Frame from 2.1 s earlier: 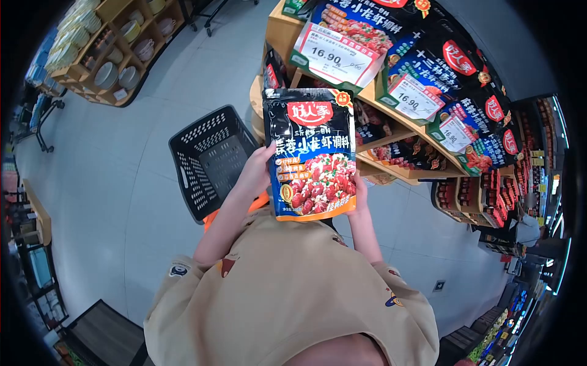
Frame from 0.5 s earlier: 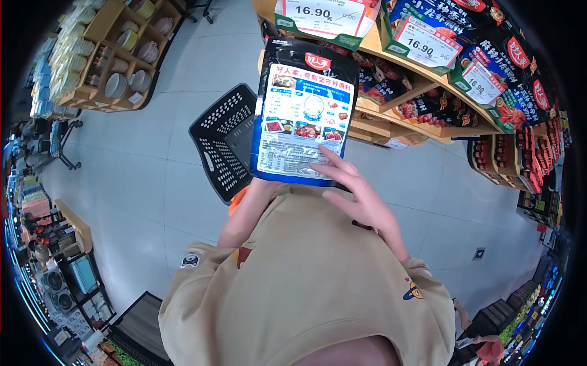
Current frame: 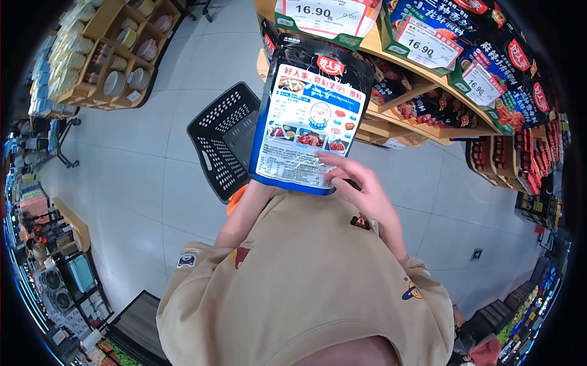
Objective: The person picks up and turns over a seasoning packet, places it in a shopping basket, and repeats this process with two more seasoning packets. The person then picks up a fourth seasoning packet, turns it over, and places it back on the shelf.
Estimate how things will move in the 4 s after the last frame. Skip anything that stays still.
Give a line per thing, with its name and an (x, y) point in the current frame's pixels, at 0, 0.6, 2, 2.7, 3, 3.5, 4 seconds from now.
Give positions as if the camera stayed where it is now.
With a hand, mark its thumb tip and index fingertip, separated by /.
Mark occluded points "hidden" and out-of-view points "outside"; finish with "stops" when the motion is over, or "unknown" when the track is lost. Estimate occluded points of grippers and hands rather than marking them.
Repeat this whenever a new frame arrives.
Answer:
garlic crayfish seasoning packet with orange bottom: (310, 115) (311, 120) (343, 165) (318, 150) (304, 148) (243, 130) (243, 149)
left hand: (269, 126)/(292, 119) (267, 128)/(290, 122) (275, 166)/(315, 159) (297, 173)/(308, 145) (283, 154)/(289, 144) (238, 133)/(237, 132) (239, 157)/(238, 157)
right hand: (335, 182)/(325, 162) (354, 165)/(344, 149) (401, 131)/(403, 118) (336, 148)/(341, 147) (303, 148)/(307, 146) (338, 163)/(337, 150) (366, 200)/(365, 194)

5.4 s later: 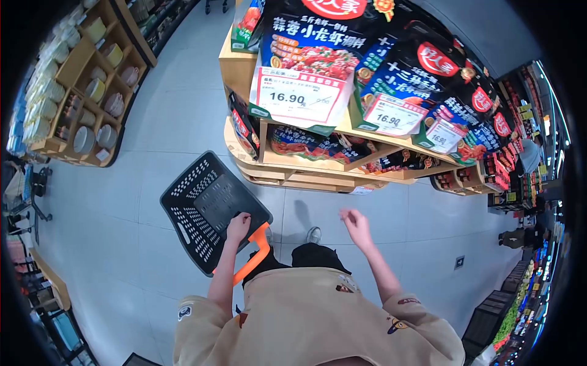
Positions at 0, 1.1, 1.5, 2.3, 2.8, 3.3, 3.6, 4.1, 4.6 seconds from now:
garlic crayfish seasoning packet with orange bottom: (316, 44) (311, 35) (308, 31) (333, 27) (348, 66) (359, 92) (327, 91) (332, 104) (340, 111)
left hand: (249, 219)/(249, 217) (257, 239)/(255, 233) (259, 239)/(257, 233) (294, 232)/(283, 160) (333, 211)/(319, 166) (311, 207)/(323, 167) (312, 197)/(356, 212) (313, 211)/(353, 196) (304, 219)/(344, 203)
right hand: (345, 216)/(342, 214) outside outside unknown

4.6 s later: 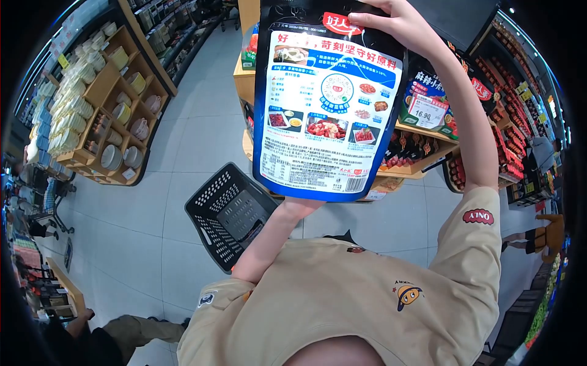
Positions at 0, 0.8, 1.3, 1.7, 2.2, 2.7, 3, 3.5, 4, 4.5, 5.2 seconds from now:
garlic crayfish seasoning packet with orange bottom: (328, 101) (332, 107) (335, 108) (335, 107) (336, 107) (322, 146) (323, 183) (283, 207) (222, 199) (239, 213) (244, 223)
left hand: (297, 162)/(330, 154) (305, 171)/(336, 162) (304, 171)/(338, 164) unknown
right hand: (354, 15)/(356, 19) (360, 23)/(359, 24) (362, 28)/(360, 26) unknown

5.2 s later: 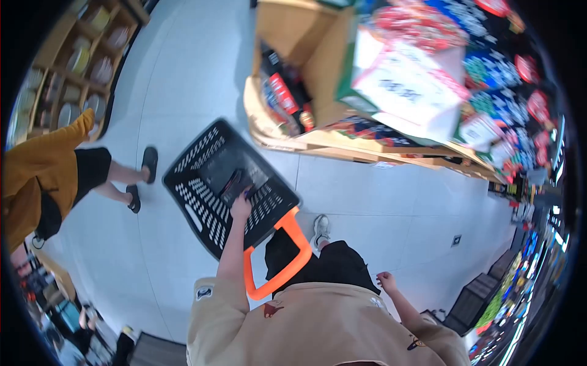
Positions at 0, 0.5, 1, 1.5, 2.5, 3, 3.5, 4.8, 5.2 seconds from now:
thirteen-spice seasoning packet with green bottom: (500, 73) (500, 73) (500, 73) (502, 89) (481, 235) (479, 230) (478, 221) (487, 219) (485, 217)
left hand: (247, 200)/(245, 193) (376, 190)/(386, 178) (535, 121)/(521, 61) (538, 105)/(531, 90) (526, 265)/(528, 251) (514, 249)/(512, 265) (489, 242)/(485, 237) (487, 248)/(483, 241) unknown
right hand: (379, 275)/(376, 275) (380, 264)/(377, 263) (377, 267)/(375, 266) (379, 268)/(376, 267) (459, 256)/(449, 246) (456, 287)/(456, 262) (466, 285)/(467, 267) (476, 273)/(474, 258) (480, 275)/(478, 260)

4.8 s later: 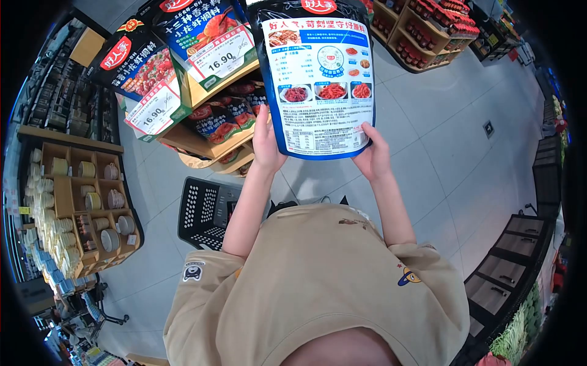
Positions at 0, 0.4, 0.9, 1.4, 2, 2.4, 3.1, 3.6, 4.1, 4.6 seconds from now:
thirteen-spice seasoning packet with green bottom: (318, 73) (320, 75) (318, 77) (320, 78) (316, 79) (315, 82) (328, 99) (292, 104) (288, 102) (296, 103)
right hand: (362, 126)/(346, 115) (375, 122)/(352, 111) (372, 121)/(349, 110) unknown

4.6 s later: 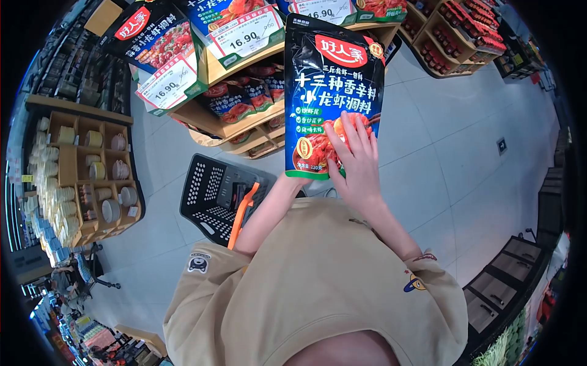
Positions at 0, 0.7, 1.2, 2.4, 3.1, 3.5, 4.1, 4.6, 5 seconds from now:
thirteen-spice seasoning packet with green bottom: (334, 99) (339, 113) (330, 167) (191, 222) (147, 195) (183, 190) (226, 197) (227, 204) (227, 204)
left hand: (310, 126)/(329, 116) (301, 136)/(329, 129) (285, 168)/(313, 161) (174, 217)/(173, 215) (135, 207)/(133, 205) (175, 193)/(176, 193) (224, 209)/(225, 209) (226, 210)/(229, 211) (221, 182)/(223, 178)
right hand: (332, 159)/(328, 129) (350, 171)/(350, 140) (390, 139)/(387, 121) (228, 195)/(224, 188) (331, 227)/(329, 226) (344, 248)/(344, 248) (359, 263)/(357, 264) (340, 244)/(338, 245) (337, 163)/(335, 162)

